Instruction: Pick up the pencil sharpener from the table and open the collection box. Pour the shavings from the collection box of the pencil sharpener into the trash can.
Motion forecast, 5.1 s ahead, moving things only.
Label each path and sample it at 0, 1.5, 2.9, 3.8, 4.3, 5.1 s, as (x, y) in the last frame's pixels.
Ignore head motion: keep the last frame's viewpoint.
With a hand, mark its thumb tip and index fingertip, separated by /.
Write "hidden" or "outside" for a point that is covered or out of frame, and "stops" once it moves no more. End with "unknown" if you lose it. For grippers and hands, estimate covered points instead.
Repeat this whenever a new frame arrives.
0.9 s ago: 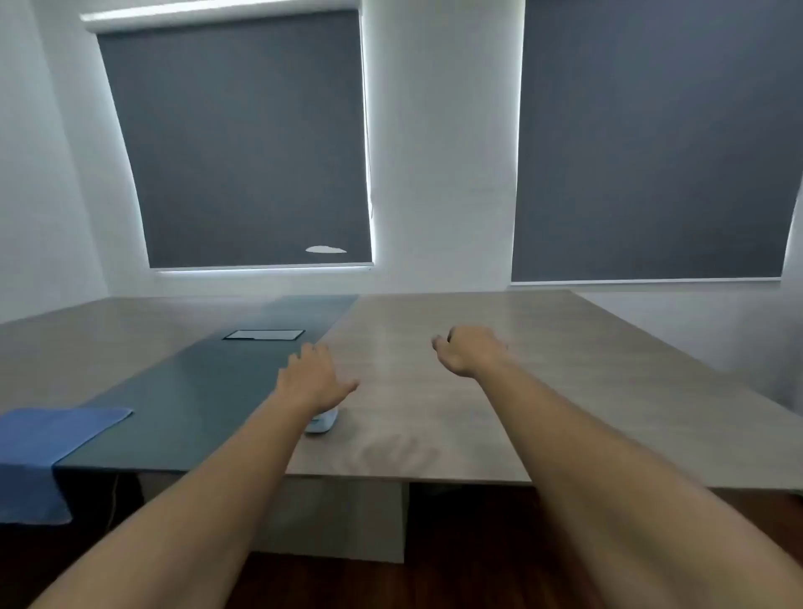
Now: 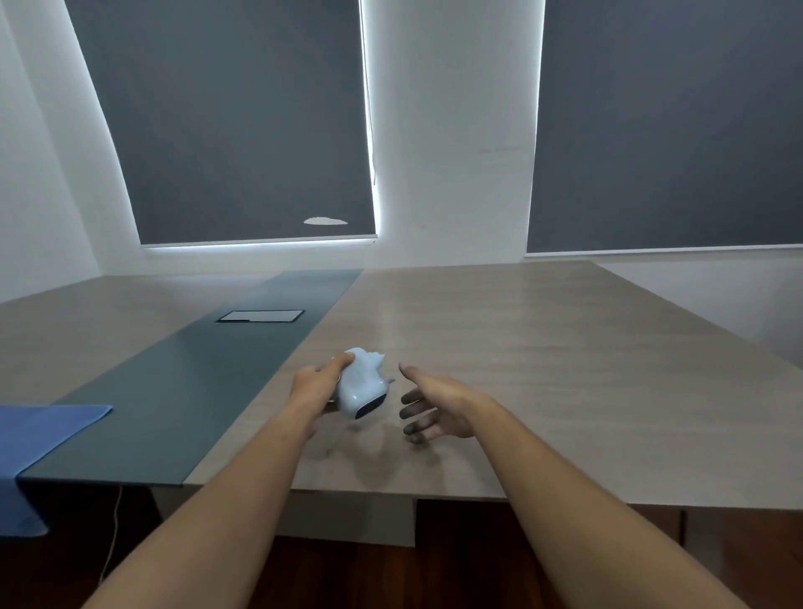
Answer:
light blue pencil sharpener: (361, 383) (398, 385) hidden hidden hidden hidden
translucent collection box: hidden (466, 387) outside outside outside outside
left hand: (354, 357)/(350, 369) (409, 380)/(388, 358) outside outside outside outside
right hand: (400, 367)/(402, 406) (477, 389)/(482, 375) outside outside outside outside

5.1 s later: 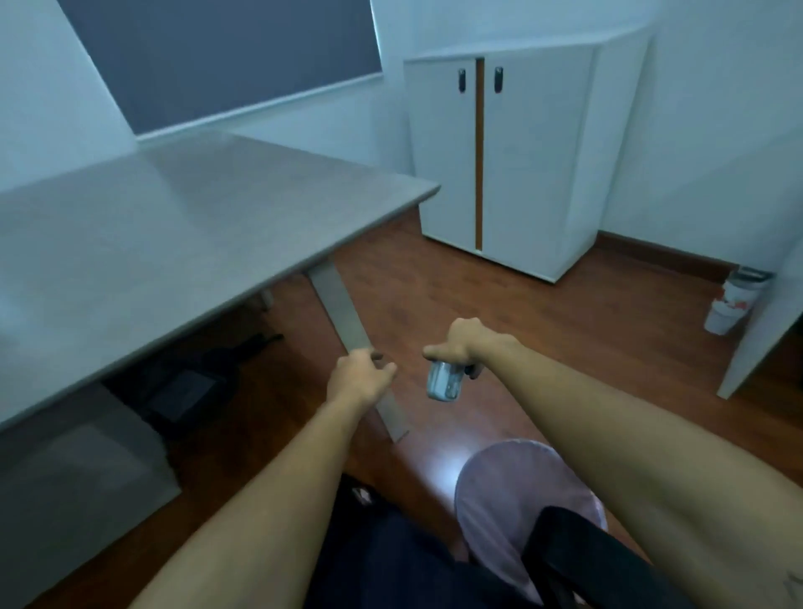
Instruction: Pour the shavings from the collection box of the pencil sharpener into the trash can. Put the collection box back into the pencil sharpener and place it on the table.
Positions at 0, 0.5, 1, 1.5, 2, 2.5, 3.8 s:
translucent collection box: (444, 379) (197, 281) outside outside outside outside hidden
left hand: (396, 361)/(381, 355) (75, 270)/(71, 264) outside outside outside outside outside
right hand: (422, 351)/(456, 364) (144, 242)/(212, 258) outside outside outside outside outside

